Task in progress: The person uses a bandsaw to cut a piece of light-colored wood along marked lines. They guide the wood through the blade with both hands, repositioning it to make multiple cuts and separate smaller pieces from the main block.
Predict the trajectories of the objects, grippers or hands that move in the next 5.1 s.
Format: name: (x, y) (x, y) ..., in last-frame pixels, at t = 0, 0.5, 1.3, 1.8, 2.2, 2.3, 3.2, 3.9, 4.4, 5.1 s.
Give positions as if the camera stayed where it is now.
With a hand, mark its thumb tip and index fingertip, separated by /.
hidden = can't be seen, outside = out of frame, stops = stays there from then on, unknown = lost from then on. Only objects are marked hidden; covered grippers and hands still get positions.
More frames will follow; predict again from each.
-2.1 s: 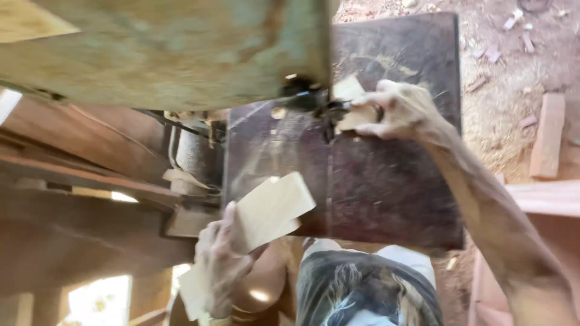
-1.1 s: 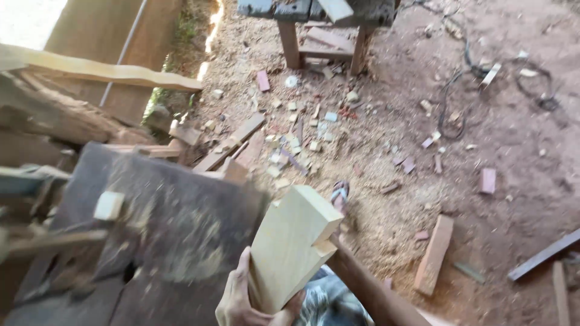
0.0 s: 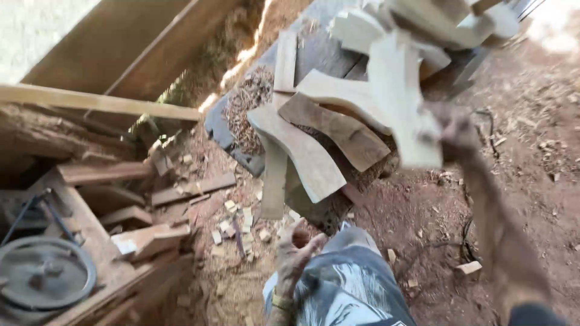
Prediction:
curved pale wood piece with notched end: (401, 98) (352, 30) hidden hidden hidden hidden hidden hidden hidden hidden
curved pale wood piece with pencil lines: (344, 98) (320, 71) (308, 155) (229, 262) (243, 241) (224, 250) (245, 212) (230, 254) (203, 241) (235, 228)
right hand: (419, 133)/(427, 106) (338, 92)/(337, 52) (350, 196)/(345, 162) (276, 288)/(282, 244) (308, 258)/(300, 247) (281, 278)/(294, 252) (284, 219)/(328, 213) (289, 277)/(314, 278) unknown

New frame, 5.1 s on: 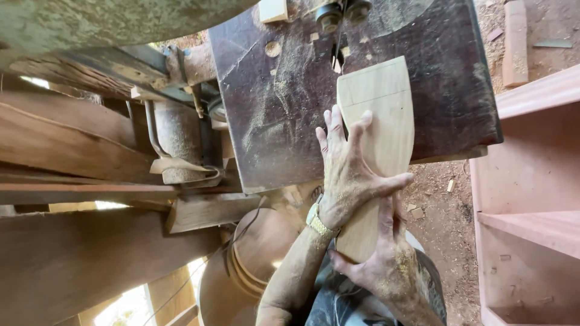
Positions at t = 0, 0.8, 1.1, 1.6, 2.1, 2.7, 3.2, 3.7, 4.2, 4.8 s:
curved pale wood piece with pencil lines: (373, 163) (370, 148) (369, 143) (369, 139) (369, 138) (370, 136) (370, 135) (368, 135) (368, 130) (368, 130)
left hand: (411, 181)/(366, 112) (403, 169)/(367, 101) (402, 167)/(370, 103) (399, 162)/(365, 110) (399, 160)/(367, 107) (398, 159)/(364, 104) (398, 158)/(363, 102) (397, 155)/(359, 101) (397, 150)/(350, 97) (396, 150)/(351, 98)
right hand: (331, 256)/(394, 190) (324, 246)/(385, 178) (322, 243)/(383, 176) (316, 240)/(378, 175) (317, 241)/(379, 170) (316, 236)/(380, 167) (315, 235)/(379, 166) stops

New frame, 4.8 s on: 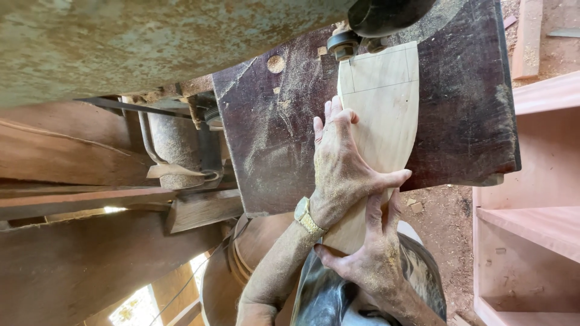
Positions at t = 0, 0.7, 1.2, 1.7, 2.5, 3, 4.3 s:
curved pale wood piece with pencil lines: (375, 150) (377, 150) (376, 148) (377, 144) (379, 135) (381, 131) (379, 127)
left hand: (405, 174)/(357, 118) (408, 172)/(358, 118) (407, 170)/(357, 115) (408, 167)/(357, 113) (410, 156)/(358, 103) (414, 149)/(359, 98) (413, 146)/(358, 93)
right hand: (318, 253)/(384, 185) (322, 253)/(387, 185) (321, 252)/(386, 183) (323, 250)/(389, 180) (327, 243)/(391, 171) (328, 238)/(392, 167) (328, 235)/(392, 160)

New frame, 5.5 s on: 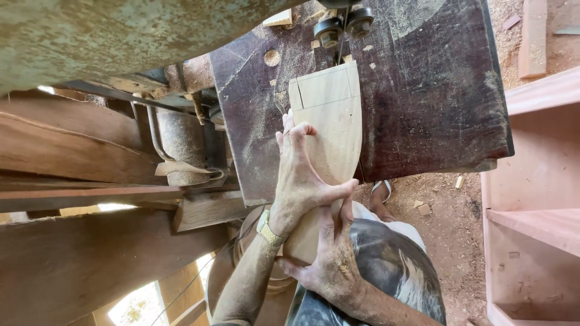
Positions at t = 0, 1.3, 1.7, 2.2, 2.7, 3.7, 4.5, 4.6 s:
curved pale wood piece with pencil lines: (322, 165) (318, 160) (319, 158) (318, 160) (318, 160) (319, 156) stops
left hand: (350, 182)/(313, 130) (338, 216)/(301, 136) (337, 213)/(302, 134) (342, 210)/(303, 131) (342, 209)/(303, 130) (341, 205)/(303, 127) (341, 199)/(301, 127) (342, 200)/(301, 127)
right hand: (282, 262)/(335, 197) (300, 156)/(367, 98) (300, 154)/(367, 97) (301, 154)/(366, 97) (299, 155)/(365, 97) (298, 151)/(365, 93) stops

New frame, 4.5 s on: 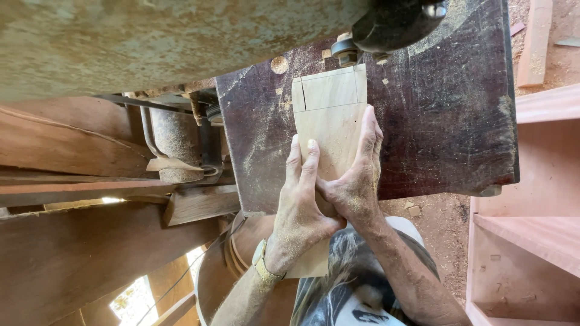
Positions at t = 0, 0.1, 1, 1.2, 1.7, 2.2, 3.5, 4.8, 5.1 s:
right hand: (302, 167)/(376, 108) (302, 167)/(375, 109) (302, 163)/(377, 107) (301, 164)/(376, 108) (301, 161)/(375, 104) (304, 159)/(377, 100) (299, 159)/(372, 109) stops

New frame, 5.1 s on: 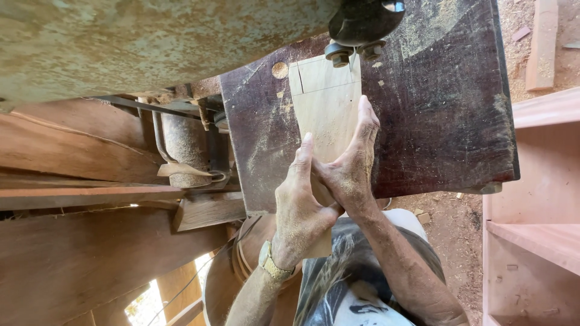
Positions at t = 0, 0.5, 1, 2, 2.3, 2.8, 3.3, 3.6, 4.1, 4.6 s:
curved pale wood piece with pencil lines: (324, 153) (326, 151) (325, 150) (325, 147) (327, 148) (329, 187) (385, 224) (420, 169) (442, 132) (430, 132)
left hand: (339, 198)/(304, 134) (339, 196)/(305, 132) (342, 193)/(306, 130) (338, 192)/(307, 126) (337, 193)/(308, 127) (345, 230)/(307, 165) (334, 226)/(323, 185) (355, 196)/(334, 166) (353, 166)/(335, 137) (346, 163)/(326, 136)
right hand: (300, 149)/(368, 99) (301, 145)/(369, 96) (300, 145)/(368, 95) (299, 142)/(366, 90) (298, 143)/(366, 90) (304, 173)/(377, 120) (373, 238)/(386, 155) (396, 197)/(398, 130) (383, 168)/(404, 90) (377, 160)/(392, 89)

